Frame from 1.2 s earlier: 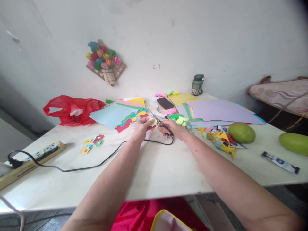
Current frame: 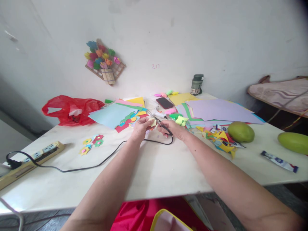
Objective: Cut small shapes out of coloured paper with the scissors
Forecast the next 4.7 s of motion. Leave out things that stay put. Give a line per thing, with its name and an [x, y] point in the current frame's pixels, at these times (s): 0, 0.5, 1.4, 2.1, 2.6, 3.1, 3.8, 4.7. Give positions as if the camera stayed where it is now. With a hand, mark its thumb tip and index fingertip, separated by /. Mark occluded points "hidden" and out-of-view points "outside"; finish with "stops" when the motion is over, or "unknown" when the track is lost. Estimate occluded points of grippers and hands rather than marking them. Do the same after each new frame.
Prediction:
black-handled scissors: [160, 123] [160, 124] [160, 123] [161, 123] [164, 118] [165, 119] [165, 119] [162, 121]
small pale yellow paper piece: [153, 122] [153, 122] [152, 122] [155, 122] [158, 126] [159, 128] [157, 123] [152, 119]
left hand: [155, 120]/[151, 123] [155, 120]/[151, 123] [156, 120]/[152, 123] [156, 119]/[152, 123] [165, 130]/[161, 125] [164, 128]/[159, 126] [160, 122]/[154, 124] [155, 117]/[152, 121]
right hand: [155, 130]/[158, 129] [157, 129]/[158, 129] [155, 130]/[159, 129] [155, 129]/[160, 127] [159, 126]/[161, 121] [162, 126]/[161, 120] [161, 125]/[160, 118] [156, 127]/[160, 127]

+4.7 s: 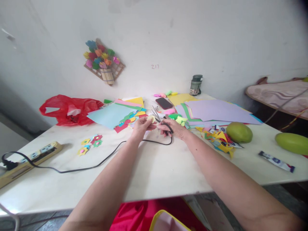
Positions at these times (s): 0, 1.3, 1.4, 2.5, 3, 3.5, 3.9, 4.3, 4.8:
left hand: [154, 118]/[151, 122] [154, 119]/[150, 123] [154, 119]/[150, 123] [155, 120]/[151, 123] [156, 120]/[152, 123] [156, 121]/[153, 123] [155, 123]/[154, 123] stops
right hand: [155, 127]/[159, 128] [154, 129]/[158, 129] [154, 129]/[158, 129] [153, 130]/[158, 129] [156, 129]/[160, 129] [156, 131]/[159, 130] [156, 132]/[159, 131] stops

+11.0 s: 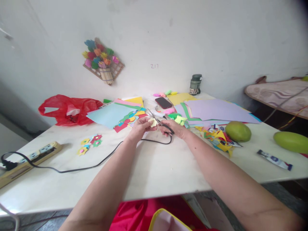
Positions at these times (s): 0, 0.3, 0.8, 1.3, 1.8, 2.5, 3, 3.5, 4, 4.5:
black-handled scissors: [161, 123] [160, 123] [160, 123] [160, 123] [160, 122] [159, 122] [167, 116] [165, 118] [170, 115] [168, 115]
left hand: [154, 121]/[151, 123] [155, 121]/[153, 124] [155, 121]/[152, 124] [154, 120]/[149, 124] [155, 119]/[150, 123] [155, 120]/[150, 123] [157, 123]/[155, 123] [161, 126]/[158, 122] [158, 123]/[157, 122] [158, 123]/[155, 117]
right hand: [155, 129]/[159, 129] [155, 130]/[158, 129] [155, 130]/[158, 129] [155, 130]/[158, 129] [154, 130]/[158, 129] [154, 130]/[158, 127] [159, 120]/[163, 117] [159, 124]/[160, 117] [160, 118]/[165, 114] [160, 120]/[163, 115]

